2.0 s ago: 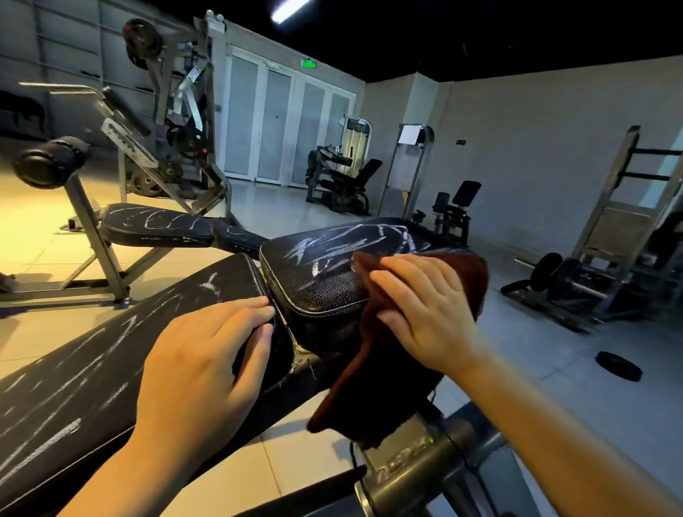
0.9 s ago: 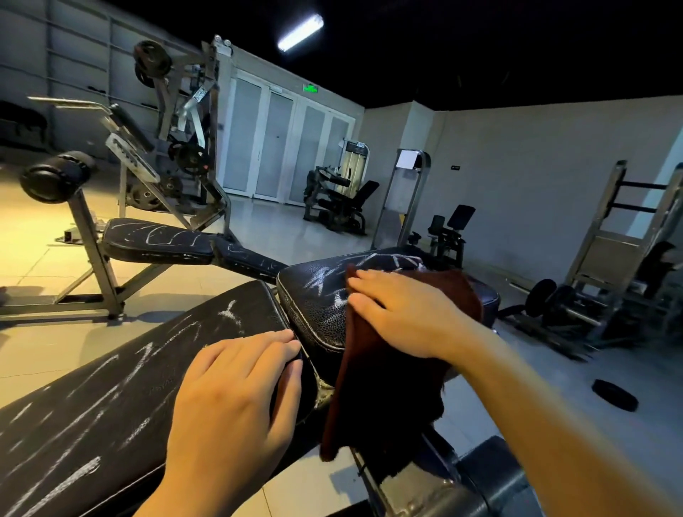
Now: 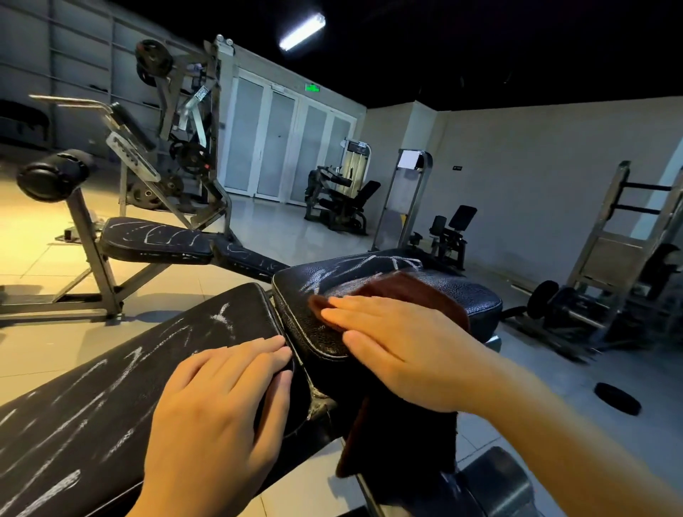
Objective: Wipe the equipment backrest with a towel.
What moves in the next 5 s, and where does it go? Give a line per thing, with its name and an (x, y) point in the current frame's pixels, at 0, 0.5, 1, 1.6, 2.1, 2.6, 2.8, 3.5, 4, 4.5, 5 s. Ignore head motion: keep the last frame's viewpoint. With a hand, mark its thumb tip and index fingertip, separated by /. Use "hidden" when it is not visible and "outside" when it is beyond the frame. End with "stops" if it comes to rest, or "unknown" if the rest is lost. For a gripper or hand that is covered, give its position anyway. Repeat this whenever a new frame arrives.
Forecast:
dark brown towel: (400, 368) (384, 354) (378, 378) (450, 351) (424, 363) (429, 361) (428, 355) (451, 393) (441, 406) (450, 395) (527, 384)
left hand: (289, 375)/(295, 361) (289, 379)/(294, 360) (290, 373)/(288, 363) (287, 376)/(284, 359) (287, 374)/(284, 358) (288, 377)/(288, 362) (322, 375)/(311, 354) (395, 347)/(399, 340) (347, 296)/(381, 282) (418, 365)/(376, 311) (505, 362)/(515, 304)
right hand: (338, 328)/(314, 301) (304, 316)/(285, 298) (312, 307)/(301, 299) (408, 277)/(405, 263) (398, 287)/(386, 269) (428, 270)/(408, 248) (425, 279)/(405, 255) (534, 296)/(526, 272) (543, 379)/(549, 383) (552, 410)/(556, 419) (633, 443)/(633, 447)

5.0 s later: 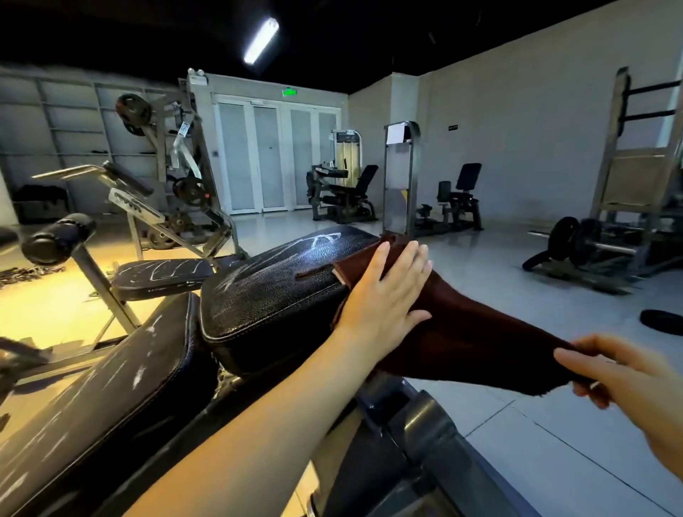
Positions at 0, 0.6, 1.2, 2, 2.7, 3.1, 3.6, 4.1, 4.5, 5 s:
dark brown towel: (448, 325) (409, 334) (429, 333) (356, 294) (356, 290) (355, 290) (277, 322) (297, 312) (376, 296) (342, 308)
left hand: (426, 310)/(425, 251) (369, 307)/(356, 265) (356, 291)/(352, 274) (297, 254)/(296, 225) (200, 308)/(219, 281) (198, 334)/(204, 304) (156, 337)/(175, 306) (164, 336)/(184, 308) (160, 341)/(180, 315) (174, 355)/(187, 325)
right hand: (555, 359)/(554, 363) (494, 349)/(493, 355) (539, 289)/(540, 282) (321, 289)/(321, 267) (246, 297)/(262, 278) (326, 247)/(331, 237) (253, 306)/(274, 263) (238, 290)/(256, 277) (332, 245)/(356, 232) (306, 251)/(326, 241)

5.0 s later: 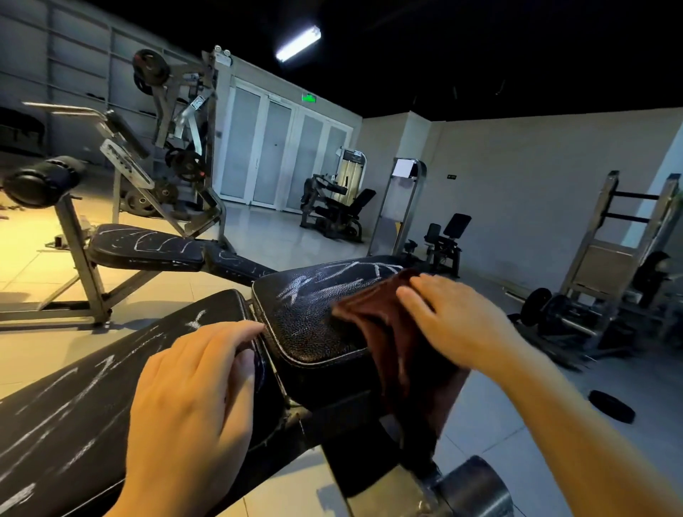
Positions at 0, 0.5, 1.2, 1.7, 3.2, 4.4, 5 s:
dark brown towel: (414, 352) (413, 348) (324, 400) (337, 371) (368, 369) (338, 403) (358, 393)
left hand: (243, 370)/(253, 335) (255, 356)/(269, 330) (238, 355)/(254, 327) (248, 370)/(255, 343) (230, 373)/(247, 337) (215, 381)/(229, 340) (225, 380)/(236, 338)
right hand: (397, 285)/(400, 275) (408, 276)/(409, 297) (288, 347)/(290, 302) (309, 313)/(309, 301) (343, 307)/(339, 276) (312, 385)/(309, 328) (263, 398)/(269, 339)

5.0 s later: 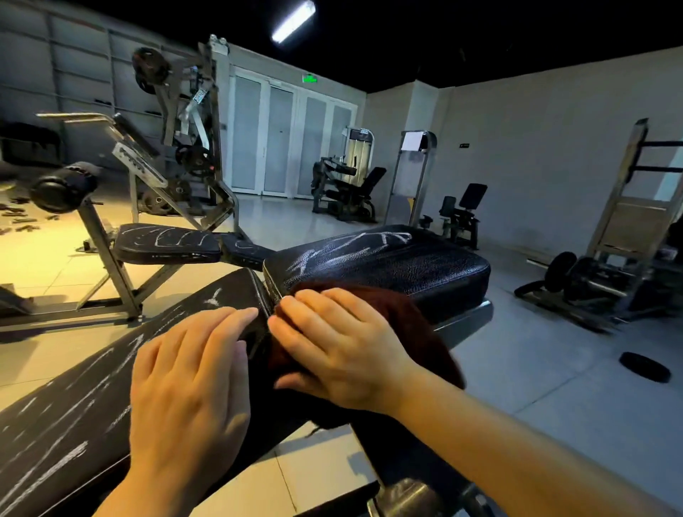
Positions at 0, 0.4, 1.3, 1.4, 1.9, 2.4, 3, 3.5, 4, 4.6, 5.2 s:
dark brown towel: (368, 352) (463, 328) (356, 353) (352, 353) (360, 376) (382, 376) (368, 344) (321, 360) (384, 335) (436, 317) (447, 312)
left hand: (240, 343)/(247, 306) (242, 344)/(247, 307) (217, 343)/(230, 306) (217, 342)/(229, 307) (232, 338)/(243, 307) (275, 370)/(268, 326) (272, 370)/(264, 337) (266, 377)/(229, 370) (255, 370)/(265, 355) (254, 347)/(261, 321) (275, 363)/(290, 359)
right hand: (279, 361)/(281, 308) (437, 291)/(437, 251) (329, 350)/(313, 301) (316, 337)/(310, 294) (328, 341)/(337, 284) (379, 308)/(378, 267) (353, 278)/(366, 260) (268, 320)/(267, 281) (355, 270)/(352, 246) (406, 251)/(413, 244) (414, 248)/(428, 233)

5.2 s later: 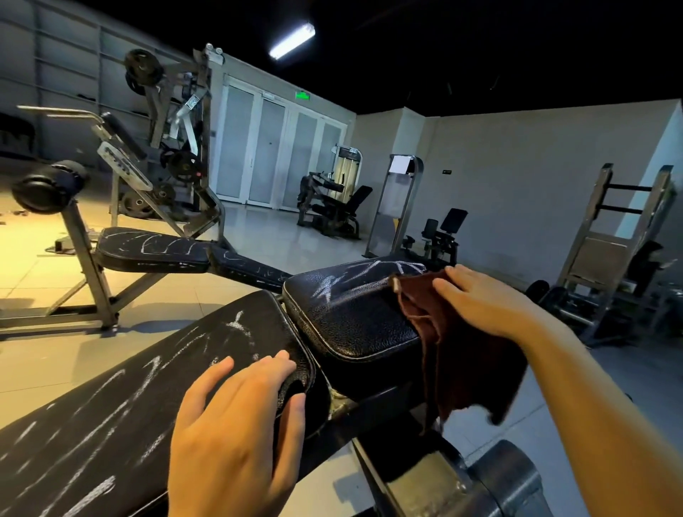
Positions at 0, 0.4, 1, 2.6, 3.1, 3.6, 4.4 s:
dark brown towel: (461, 343) (347, 395) (463, 334) (460, 349) (476, 339) (452, 362) (386, 391)
right hand: (433, 280)/(442, 265) (291, 339)/(287, 299) (433, 270)/(437, 257) (449, 297)/(432, 281) (444, 266)/(432, 263) (429, 285)/(416, 268) (354, 375)/(324, 340)

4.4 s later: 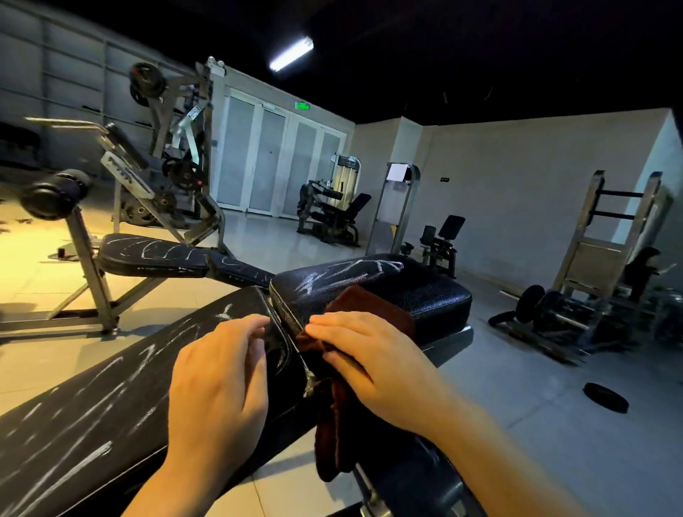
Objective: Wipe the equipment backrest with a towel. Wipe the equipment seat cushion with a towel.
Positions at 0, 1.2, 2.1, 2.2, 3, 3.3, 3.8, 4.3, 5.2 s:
dark brown towel: (352, 368) outside outside outside outside (134, 473) (103, 508) outside outside
left hand: (261, 346)/(269, 322) outside outside outside outside outside outside outside outside
right hand: (323, 352)/(300, 325) outside outside outside (278, 366)/(276, 329) (222, 373)/(242, 348) (202, 380)/(244, 334) (133, 404)/(196, 349) outside

